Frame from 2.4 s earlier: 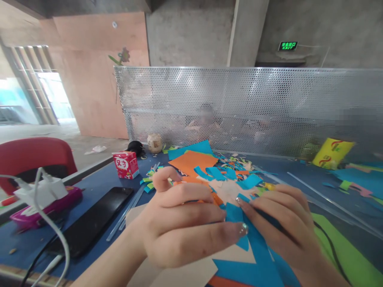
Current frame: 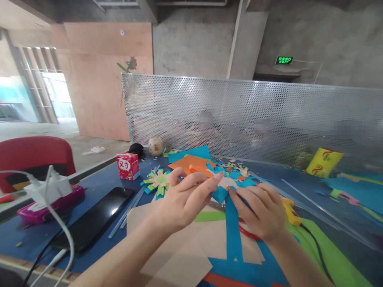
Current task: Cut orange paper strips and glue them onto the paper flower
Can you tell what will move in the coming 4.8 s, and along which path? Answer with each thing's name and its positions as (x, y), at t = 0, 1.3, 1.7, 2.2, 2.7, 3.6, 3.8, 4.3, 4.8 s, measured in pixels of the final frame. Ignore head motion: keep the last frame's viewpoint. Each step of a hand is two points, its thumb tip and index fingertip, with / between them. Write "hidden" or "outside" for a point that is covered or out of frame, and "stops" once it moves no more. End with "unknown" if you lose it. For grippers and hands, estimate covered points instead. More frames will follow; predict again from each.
beige and blue paper flower: (225, 183) (229, 180) (231, 178) (232, 178) (232, 179) (228, 178) (229, 178) stops
left hand: (207, 191)/(221, 175) (207, 197)/(213, 183) (206, 193)/(211, 177) (207, 188)/(217, 175) (210, 188)/(215, 164) (209, 194)/(221, 180) (209, 193)/(220, 178) (209, 191)/(207, 179) (209, 192)/(220, 178)
right hand: (234, 196)/(229, 193) (238, 192)/(234, 193) (240, 190)/(237, 189) (236, 193)/(235, 193) (236, 194)/(234, 194) (237, 191)/(234, 193) (238, 191)/(235, 192) (238, 191)/(238, 193) (236, 193)/(235, 195)

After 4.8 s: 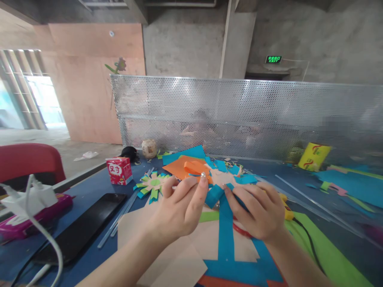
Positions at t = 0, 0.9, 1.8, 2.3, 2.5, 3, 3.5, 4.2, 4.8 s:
beige and blue paper flower: (221, 178) (226, 170) (215, 187) (216, 185) (213, 184) (207, 205) (205, 216) (207, 216) (207, 204)
left hand: (200, 193)/(206, 179) (198, 202)/(212, 197) outside/(273, 286) (218, 211)/(207, 203) (200, 179)/(186, 160) (202, 186)/(196, 184) (205, 195)/(202, 187) (205, 197)/(199, 193) (201, 189)/(196, 187)
right hand: (227, 192)/(226, 195) (242, 181)/(237, 179) (224, 182)/(227, 182) (226, 181)/(228, 179) (224, 181)/(224, 178) (256, 163)/(229, 171) (223, 192)/(219, 193) (225, 192)/(222, 192) (225, 190)/(223, 187)

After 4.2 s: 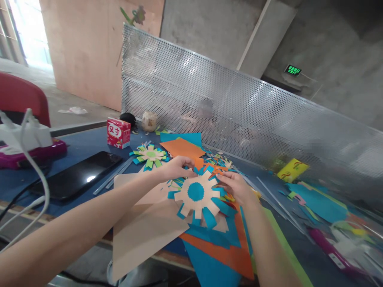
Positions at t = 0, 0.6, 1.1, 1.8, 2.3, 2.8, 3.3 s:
beige and blue paper flower: (196, 191) (198, 182) (197, 188) (191, 163) (178, 139) (176, 139) (181, 142)
left hand: (198, 176)/(193, 172) (196, 168)/(191, 166) (196, 173)/(188, 171) (185, 153)/(179, 154) (166, 136)/(164, 134) (164, 134)/(162, 131) (171, 136)/(169, 135)

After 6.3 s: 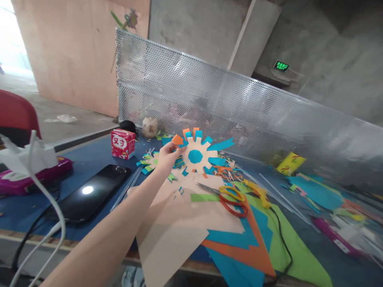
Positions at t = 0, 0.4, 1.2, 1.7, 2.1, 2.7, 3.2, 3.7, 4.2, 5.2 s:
beige and blue paper flower: (195, 156) (183, 145) (189, 152) (187, 150) (188, 151) (189, 151) (189, 152) (190, 152) (189, 152) (186, 149)
left hand: (186, 147)/(182, 146) (173, 140)/(170, 138) (178, 144)/(177, 142) (177, 144)/(174, 142) (178, 144)/(175, 142) (180, 145)/(177, 141) (180, 145)/(177, 142) (181, 146)/(177, 143) (180, 145)/(178, 143) (175, 144)/(173, 142)

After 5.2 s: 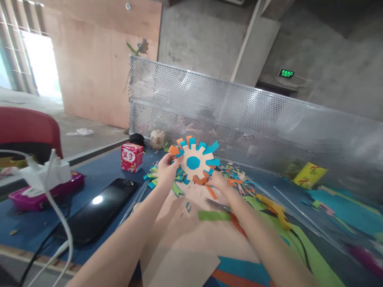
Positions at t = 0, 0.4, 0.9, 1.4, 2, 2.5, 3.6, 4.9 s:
beige and blue paper flower: (193, 163) (196, 164) (197, 168) (200, 170) (209, 181) (217, 187) (210, 196) (207, 195)
orange paper strip: hidden hidden hidden hidden (235, 158) (233, 160) (236, 162) (198, 188)
left hand: (182, 158)/(180, 156) (186, 159)/(179, 161) (186, 161)/(180, 163) (188, 161)/(181, 163) (201, 167)/(198, 161) (198, 168)/(203, 160) (201, 179)/(198, 178) (207, 179)/(203, 176)

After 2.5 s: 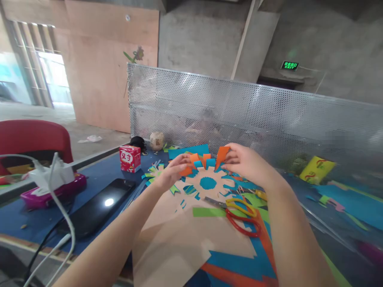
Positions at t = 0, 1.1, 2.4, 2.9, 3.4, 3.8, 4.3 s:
beige and blue paper flower: (208, 183) (204, 193) stops
yellow hot glue gun: (262, 195) hidden (270, 200) (285, 176) (232, 172) stops
orange paper strip: (221, 156) (222, 157) (192, 186) (193, 186) (198, 189) stops
left hand: (187, 165)/(193, 158) (193, 177)/(191, 175) (200, 176)/(197, 174) (200, 177)/(198, 177) (205, 182)/(203, 187) stops
right hand: (222, 167)/(218, 154) (222, 151)/(221, 151) (266, 201)/(274, 206) (274, 183)/(291, 189) (233, 182)/(244, 183) (236, 185)/(243, 185) (238, 186)/(243, 186)

